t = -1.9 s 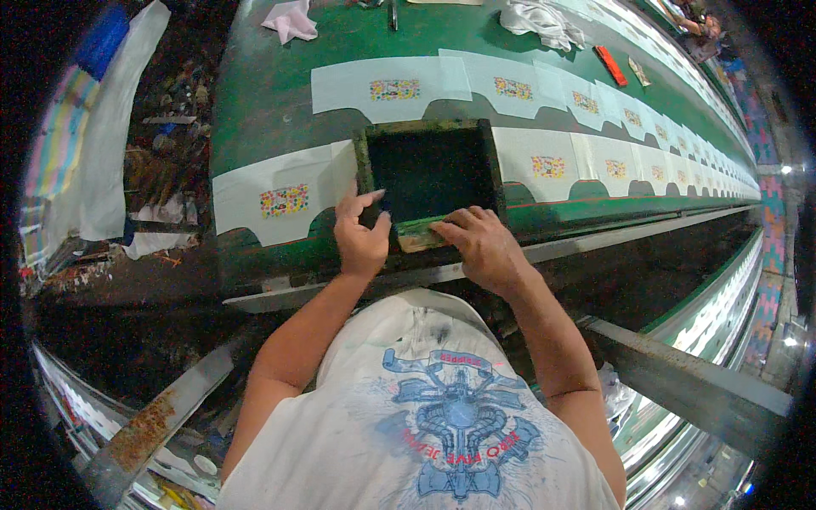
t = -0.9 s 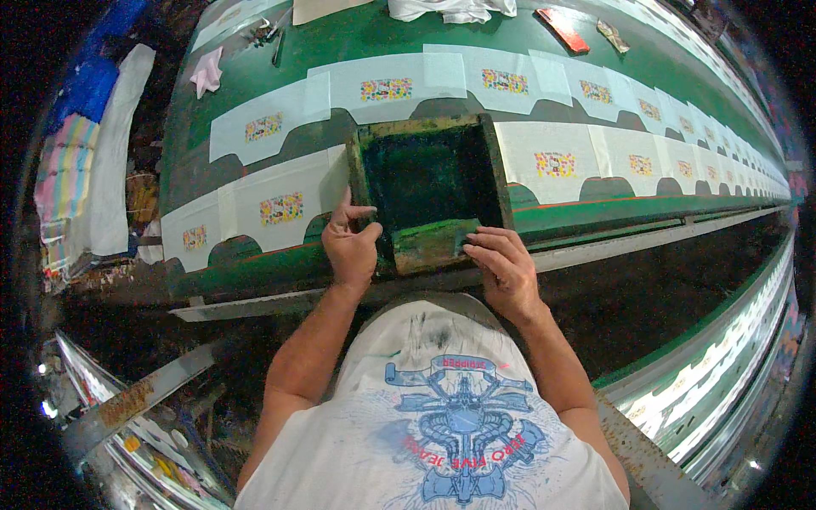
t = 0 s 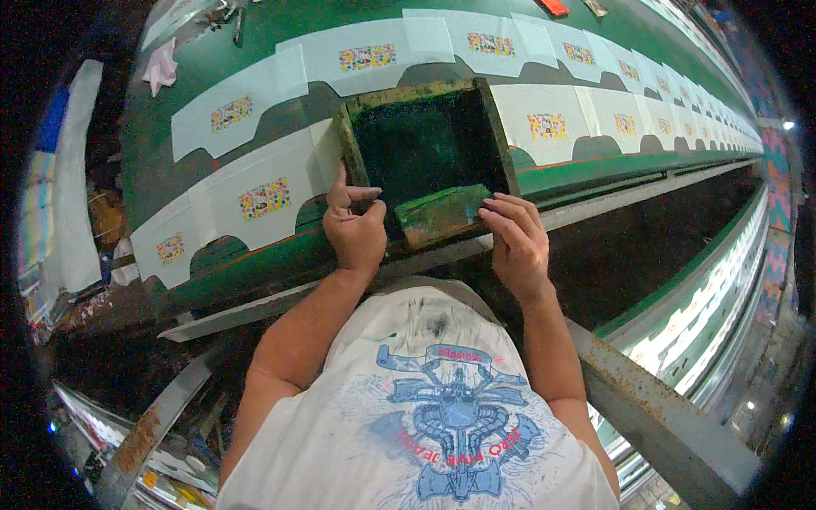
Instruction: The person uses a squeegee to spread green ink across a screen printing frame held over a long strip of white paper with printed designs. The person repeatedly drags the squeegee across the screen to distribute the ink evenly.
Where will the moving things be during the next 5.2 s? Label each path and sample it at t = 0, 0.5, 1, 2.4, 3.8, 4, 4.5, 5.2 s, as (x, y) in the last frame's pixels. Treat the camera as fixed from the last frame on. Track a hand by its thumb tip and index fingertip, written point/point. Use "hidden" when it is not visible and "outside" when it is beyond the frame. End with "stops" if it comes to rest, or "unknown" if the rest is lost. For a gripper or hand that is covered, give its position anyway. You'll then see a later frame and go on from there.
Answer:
wooden screen printing frame: (427, 163) (428, 159) (427, 160) (429, 166) (489, 147) (534, 141) (544, 141) (532, 146)
wooden squeegee: (444, 214) (446, 208) (442, 209) (413, 129) (505, 203) (549, 189) (560, 187) (564, 184)
left hand: (377, 200)/(372, 189) (386, 198)/(354, 162) (371, 207)/(352, 178) (372, 200)/(368, 186) (436, 192)/(437, 180) (490, 179)/(488, 160) (498, 180)/(496, 160) (494, 182)/(492, 175)
right hand: (496, 225)/(483, 209) (503, 212)/(487, 197) (498, 227)/(479, 203) (467, 122)/(431, 111) (546, 214)/(537, 191) (584, 201)/(578, 180) (592, 198)/(589, 180) (585, 198)/(573, 182)

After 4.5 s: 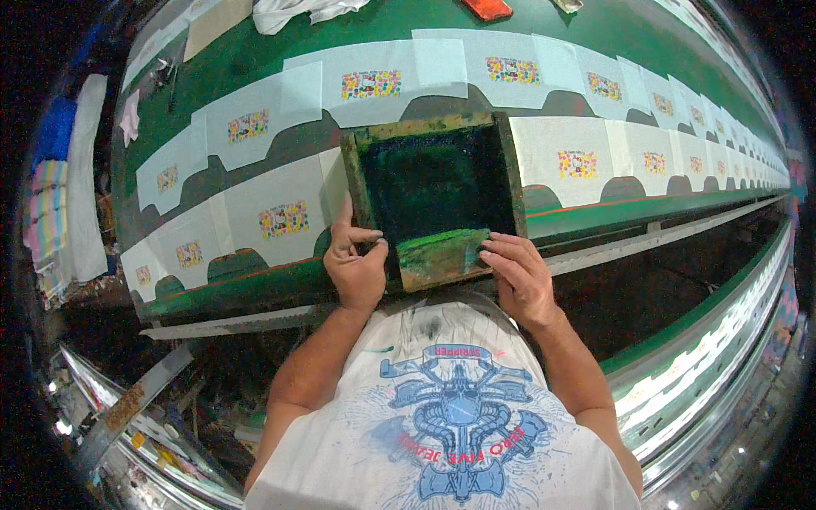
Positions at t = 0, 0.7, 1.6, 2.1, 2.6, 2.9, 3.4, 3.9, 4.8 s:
wooden screen printing frame: (435, 199) (432, 200) (439, 202) (438, 197) (466, 187) (547, 180) (575, 177) (572, 178) (566, 172)
wooden squeegee: (444, 258) (435, 261) (428, 186) (442, 256) (476, 250) (555, 236) (586, 228) (585, 229) (582, 176)
left hand: (381, 242)/(372, 224) (377, 244)/(371, 239) (373, 237)/(358, 204) (385, 233)/(375, 209) (408, 241)/(408, 230) (494, 218)/(498, 208) (517, 207)/(518, 197) (515, 208)/(515, 201) (509, 186)/(504, 165)
right hand: (496, 270)/(483, 253) (466, 277)/(450, 258) (480, 198)/(442, 174) (484, 278)/(451, 251) (523, 261)/(510, 241) (588, 251)/(584, 233) (615, 241)/(613, 227) (616, 246)/(614, 227) (610, 182)/(588, 163)

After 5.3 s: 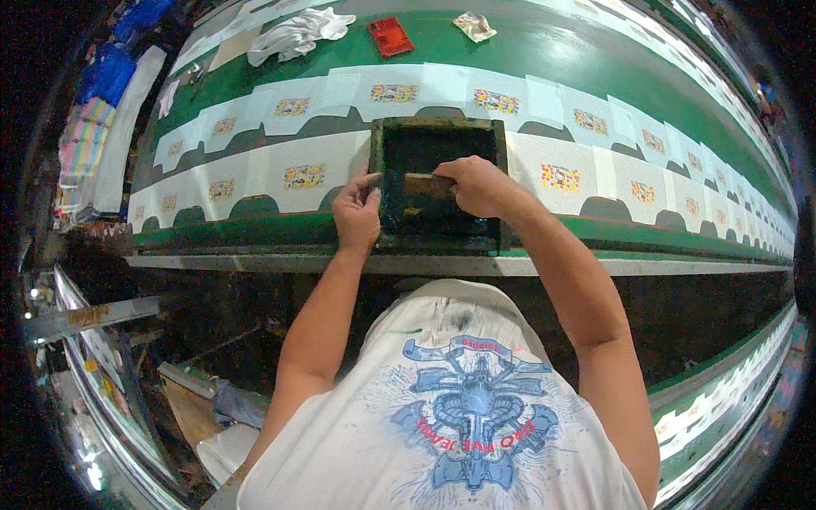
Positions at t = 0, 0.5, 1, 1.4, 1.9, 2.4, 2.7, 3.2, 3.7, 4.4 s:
wooden screen printing frame: (440, 185) (443, 185) (445, 188) (445, 192) (444, 188) (451, 176) (528, 181) (554, 190) (562, 186) (552, 195)
wooden squeegee: (433, 186) (435, 189) (435, 133) (434, 150) (428, 224) (447, 225) (529, 228) (559, 232) (566, 224) (564, 209)
left hand: (377, 189)/(374, 173) (382, 190)/(381, 175) (386, 199)/(385, 181) (385, 203)/(384, 185) (389, 206)/(384, 187) (392, 211)/(394, 194) (474, 205)/(480, 190) (494, 208)/(496, 194) (506, 210)/(507, 201) (504, 214)/(507, 207)
right hand: (459, 191)/(437, 180) (447, 193)/(434, 189) (464, 140)/(440, 122) (467, 162)/(441, 143) (458, 247)/(435, 218) (483, 247)/(469, 228) (554, 252)/(548, 233) (586, 258)/(581, 240) (599, 245)/(592, 226) (595, 216)/(578, 200)

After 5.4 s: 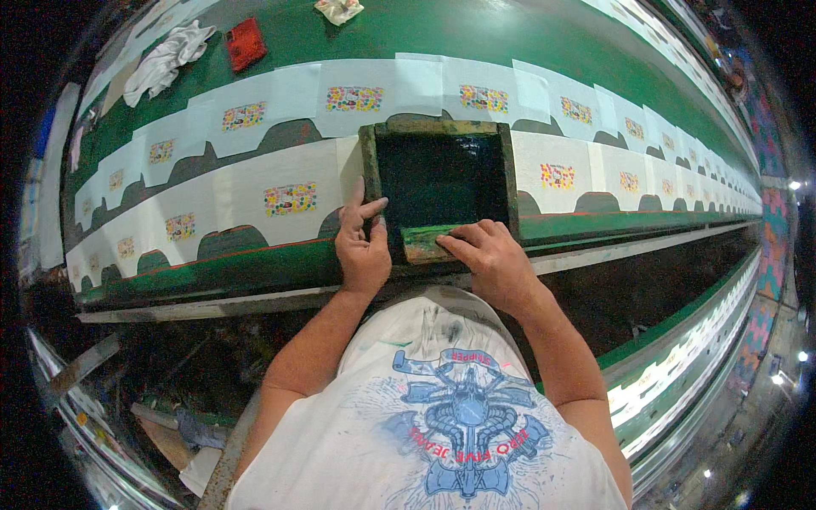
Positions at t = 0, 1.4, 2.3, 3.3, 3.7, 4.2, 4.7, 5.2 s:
wooden screen printing frame: (440, 195) (553, 188) (544, 187) (547, 187) (554, 192) (587, 186) (622, 191) (625, 192)
wooden squeegee: (436, 242) (561, 232) (560, 224) (554, 220) (558, 239) (588, 232) (625, 228) (637, 229)
left hand: (383, 221)/(379, 196) (496, 209)/(497, 200) (501, 207)/(503, 192) (501, 208)/(504, 188) (505, 213)/(509, 189) (546, 208)/(555, 191) (584, 204)/(588, 195) (583, 205)/(587, 198)
right hand: (467, 264)/(443, 238) (582, 248)/(582, 238) (585, 231)/(577, 221) (581, 234)/(565, 213) (570, 264)/(569, 241) (619, 240)/(622, 225) (646, 241)/(651, 228) (645, 244)/(651, 233)

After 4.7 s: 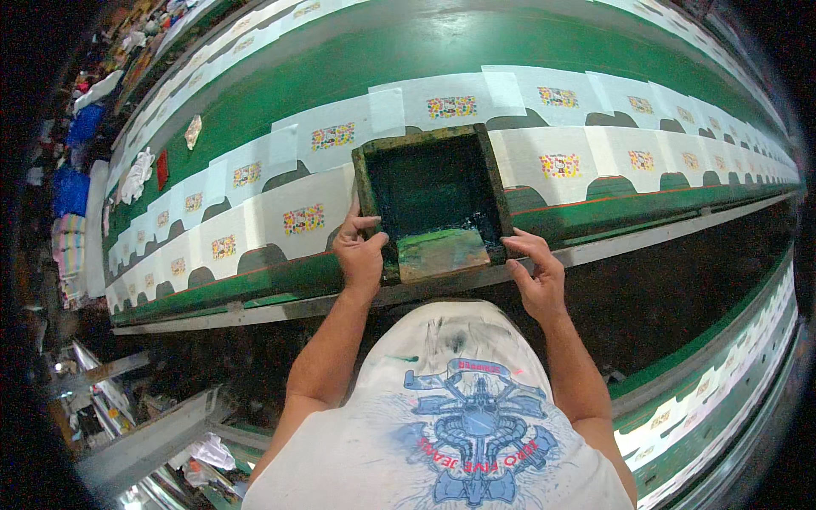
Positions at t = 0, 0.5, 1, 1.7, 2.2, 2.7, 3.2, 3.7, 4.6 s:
wooden screen printing frame: (431, 201) (435, 202) (440, 200) (445, 201) (442, 200) (437, 196) (535, 179) (559, 177) (561, 178)
wooden squeegee: (441, 252) (444, 252) (437, 244) (429, 157) (438, 223) (445, 247) (547, 226) (576, 219) (575, 216)
left hand: (383, 235)/(378, 223) (387, 236)/(381, 227) (393, 236)/(389, 230) (395, 229)/(391, 210) (396, 231)/(393, 210) (390, 237)/(392, 218) (485, 214)/(486, 202) (502, 210)/(500, 199) (504, 210)/(501, 204)
right hand: (505, 264)/(507, 242) (485, 270)/(478, 252) (470, 263)/(443, 241) (464, 159)/(434, 149) (475, 232)/(443, 215) (478, 258)/(462, 241) (578, 240)/(572, 224) (604, 233)/(599, 222) (604, 229)/(595, 213)

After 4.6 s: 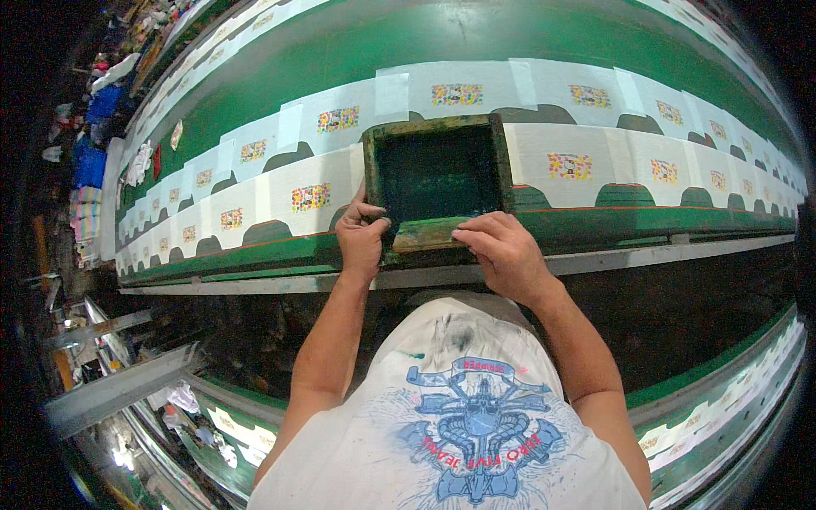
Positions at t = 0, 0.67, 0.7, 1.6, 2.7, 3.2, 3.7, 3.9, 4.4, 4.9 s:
wooden screen printing frame: (439, 189) (447, 194) (446, 193) (440, 193) (569, 181) stops
wooden squeegee: (431, 235) (436, 154) (437, 150) (438, 245) (580, 233) (582, 233) (573, 224) (575, 214) (564, 149) (570, 225)
left hand: (386, 219)/(379, 214) (398, 215)/(396, 196) (397, 214)/(396, 196) (397, 222)/(394, 196) (511, 209)/(510, 197) (509, 210)/(506, 199) (516, 212)/(514, 201) (518, 206)/(518, 192) (518, 203)/(519, 180) (523, 203)/(520, 179)
right hand: (478, 251)/(457, 233) (469, 155)/(445, 142) (470, 155)/(445, 142) (461, 275)/(446, 248) (627, 249)/(631, 228) (603, 269)/(604, 249) (594, 242)/(581, 224) (609, 216)/(587, 203) (595, 158)/(571, 142) (597, 241)/(577, 220)

